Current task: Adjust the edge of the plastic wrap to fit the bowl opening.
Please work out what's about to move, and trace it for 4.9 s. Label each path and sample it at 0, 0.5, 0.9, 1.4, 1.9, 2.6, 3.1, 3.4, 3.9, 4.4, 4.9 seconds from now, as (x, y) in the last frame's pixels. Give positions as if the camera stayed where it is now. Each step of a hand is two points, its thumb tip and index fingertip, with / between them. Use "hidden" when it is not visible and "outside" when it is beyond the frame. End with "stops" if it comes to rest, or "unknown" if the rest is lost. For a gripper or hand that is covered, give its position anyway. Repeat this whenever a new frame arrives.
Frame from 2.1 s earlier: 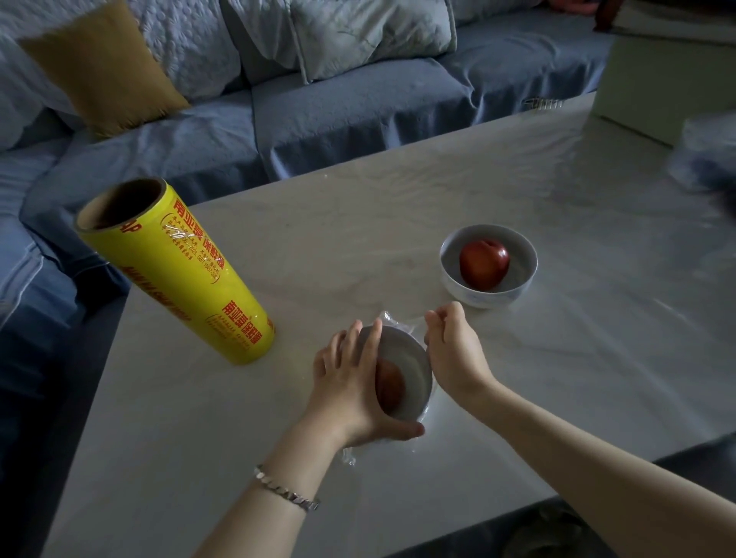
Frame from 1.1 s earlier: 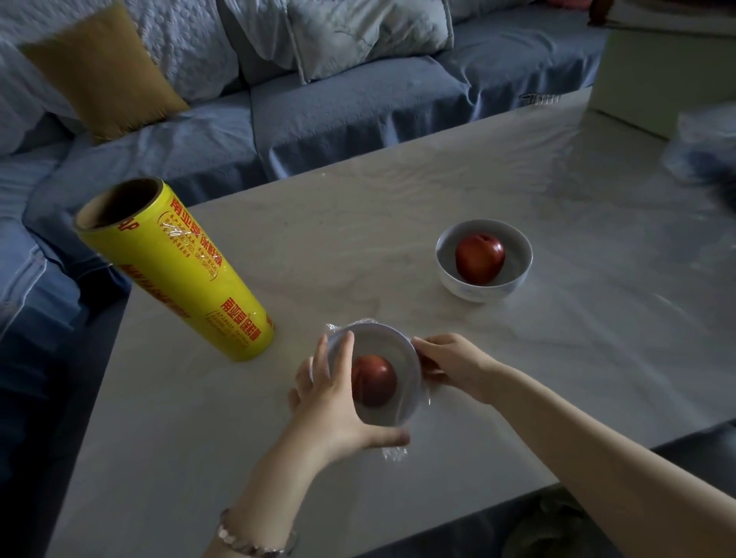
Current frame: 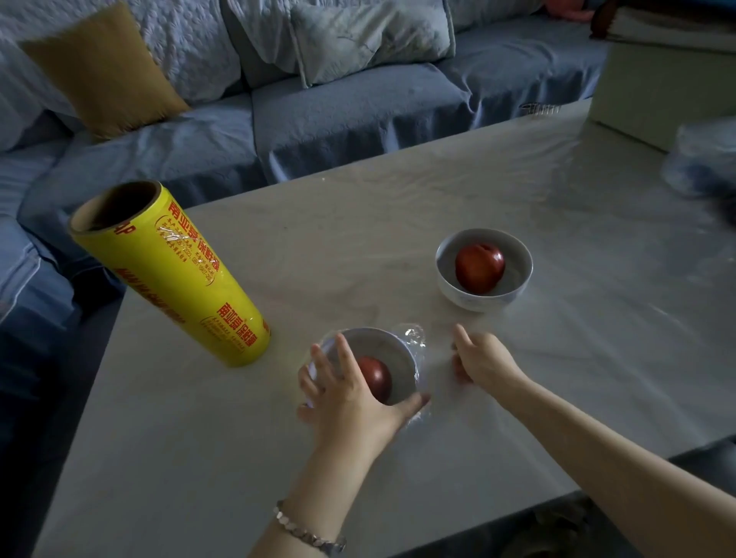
blue-white bowl with a nectarine: (368, 375) (374, 377) (373, 377) (369, 383) (373, 387) (387, 419) (380, 452) (380, 465) (389, 478) (375, 468) (381, 465)
clear plastic wrap sheet: (377, 370) (384, 373) (383, 371) (382, 381) (379, 385) (392, 408) (389, 442) (389, 454) (397, 465) (384, 466) (384, 466)
left hand: (428, 394)/(333, 327) (416, 425)/(359, 318) (414, 422)/(357, 319) (378, 370)/(318, 323) (317, 358)/(333, 387) (334, 336)/(359, 363) (354, 406)/(344, 374) (361, 425)/(350, 388) (366, 452)/(358, 389) (356, 439)/(338, 389) (341, 429)/(339, 389)
right hand: (454, 323)/(451, 357) (419, 334)/(417, 355) (444, 322)/(443, 337) (452, 342)/(453, 367) (410, 367)/(397, 365) (425, 385)/(416, 358) (414, 349)/(407, 393) (402, 366)/(411, 390) (382, 342)/(410, 357) (443, 320)/(440, 342) (366, 466)/(355, 394)

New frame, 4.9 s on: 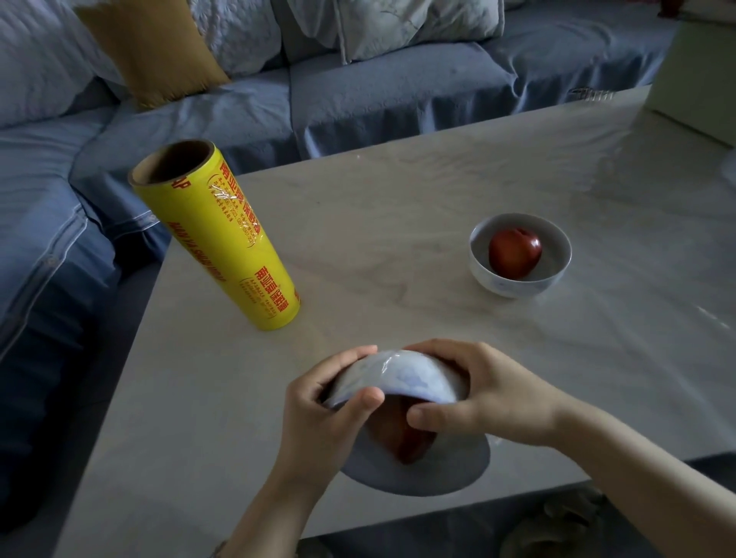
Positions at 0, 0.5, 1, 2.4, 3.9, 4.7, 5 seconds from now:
blue-white bowl with a nectarine: (411, 423) (415, 405) (412, 419) (433, 453) (409, 405) (408, 441) (415, 475)
clear plastic wrap sheet: (414, 425) (421, 398) (415, 410) (435, 449) (413, 402) (414, 436) (421, 470)
left hand: (375, 386)/(374, 351) (358, 329)/(369, 326) (390, 351)/(399, 347) (421, 433)/(422, 382) (352, 329)/(377, 337) (374, 347)/(381, 355) (400, 388)/(398, 395)
right hand: (398, 422)/(387, 358) (450, 381)/(432, 365) (430, 329)/(422, 353) (416, 379)/(437, 383) (453, 362)/(434, 384) (433, 372)/(440, 389) (464, 305)/(470, 328)

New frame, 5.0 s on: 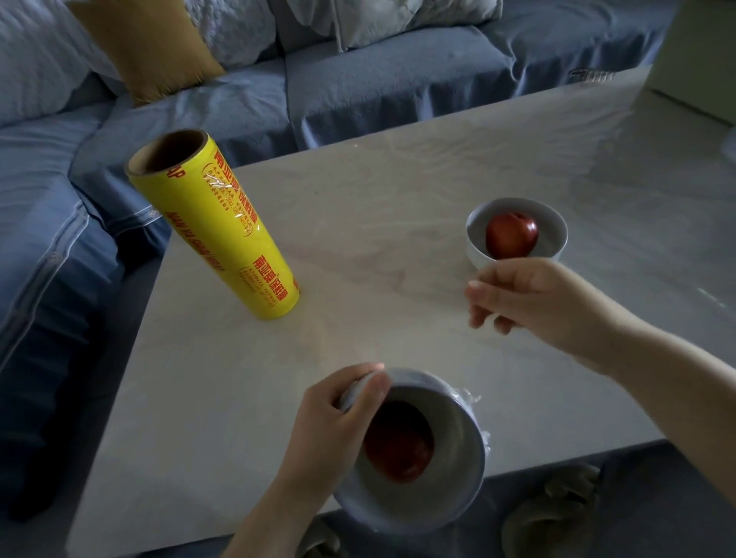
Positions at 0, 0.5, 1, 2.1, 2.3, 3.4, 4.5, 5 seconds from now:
blue-white bowl with a nectarine: (411, 451) (407, 421) (406, 403) (401, 402) (398, 403) (420, 415) (417, 397) (413, 407)
clear plastic wrap sheet: (416, 446) (413, 417) (411, 398) (404, 399) (399, 402) (424, 410) (420, 397) (415, 409)
left hand: (395, 369)/(393, 376) (369, 343)/(384, 344) (358, 329)/(370, 328) (345, 323)/(365, 349) (340, 328)/(370, 350) (391, 353)/(393, 338) (379, 347)/(380, 323) (378, 357)/(378, 325)
right hand: (456, 286)/(461, 308) (429, 352)/(439, 368) (418, 304)/(423, 325) (420, 293)/(375, 308) (404, 310)/(356, 327) (435, 336)/(424, 342) (446, 307)/(452, 310) (412, 360)/(382, 337)

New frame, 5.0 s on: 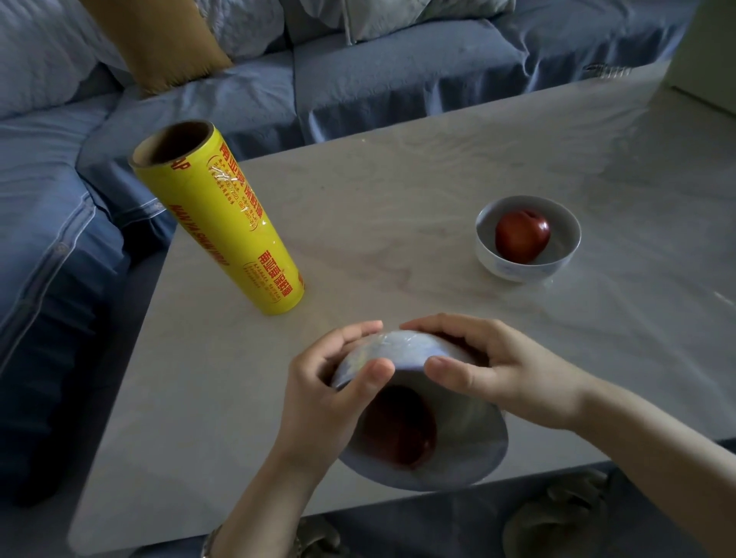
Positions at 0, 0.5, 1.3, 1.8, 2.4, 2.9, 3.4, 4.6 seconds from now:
blue-white bowl with a nectarine: (421, 412) (422, 427) (437, 407) (436, 416) (432, 415) (423, 428) (439, 432) (429, 404)
clear plastic wrap sheet: (423, 413) (424, 428) (441, 403) (439, 411) (436, 411) (431, 422) (446, 425) (432, 405)
left hand: (386, 359)/(386, 325) (407, 366)/(386, 315) (405, 342)/(412, 315) (402, 344)/(405, 342) (385, 354)/(396, 335) (388, 367)/(397, 348) (405, 365)/(411, 347) (397, 350)/(389, 326)
right hand: (422, 363)/(390, 338) (392, 343)/(366, 353) (444, 359)/(429, 342) (441, 333)/(444, 343) (433, 299)/(448, 330) (475, 369)/(471, 381) (452, 325)/(444, 338) (439, 360)/(408, 325)

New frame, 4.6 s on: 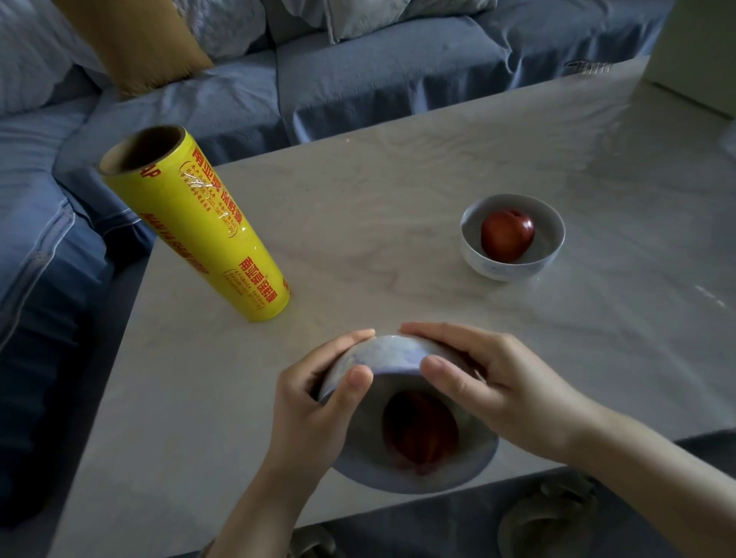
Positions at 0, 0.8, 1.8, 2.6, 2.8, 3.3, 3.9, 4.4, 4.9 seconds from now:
blue-white bowl with a nectarine: (412, 414) (400, 390) (406, 428) (419, 463) (419, 463) (416, 462) (413, 443) stops
clear plastic wrap sheet: (414, 415) (403, 388) (411, 422) (425, 453) (425, 453) (422, 454) (418, 436) stops
left hand: (376, 360)/(371, 334) (320, 338)/(356, 346) (388, 358)/(388, 354) (425, 393)/(424, 376) (421, 392)/(421, 378) (438, 390)/(419, 385) (430, 381)/(405, 369) (431, 378)/(409, 376) (433, 379)/(403, 382)
right hand: (419, 370)/(390, 331) (447, 353)/(412, 321) (414, 352)/(421, 372) (401, 371)/(439, 399) (404, 383)/(421, 401) (437, 392)/(440, 380) (420, 371)/(430, 368) (430, 368)/(419, 362) (432, 372)/(424, 361)

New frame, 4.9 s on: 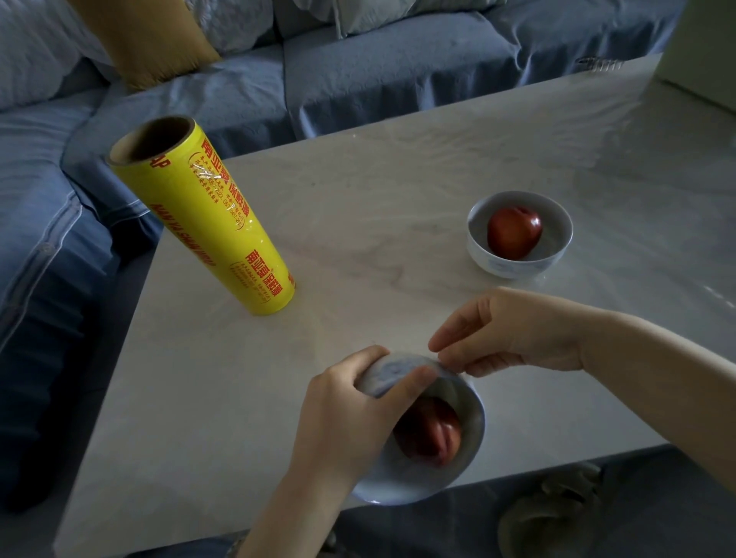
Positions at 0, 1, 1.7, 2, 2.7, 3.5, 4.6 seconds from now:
blue-white bowl with a nectarine: (417, 430) (420, 432) (415, 425) (416, 434) (424, 460) (419, 429) (398, 403)
clear plastic wrap sheet: (422, 426) (427, 428) (422, 420) (423, 429) (434, 446) (424, 426) (400, 404)
left hand: (439, 373)/(409, 376) (442, 396)/(407, 350) (432, 387)/(408, 367) (435, 405)/(403, 353) (420, 399)/(421, 374) (395, 383)/(392, 346) (382, 363)/(374, 327)
right hand: (438, 367)/(430, 355) (444, 366)/(441, 349) (416, 348)/(421, 357) (437, 315)/(444, 321) (447, 359)/(420, 339) (403, 340)/(425, 371) (407, 380)/(388, 327)

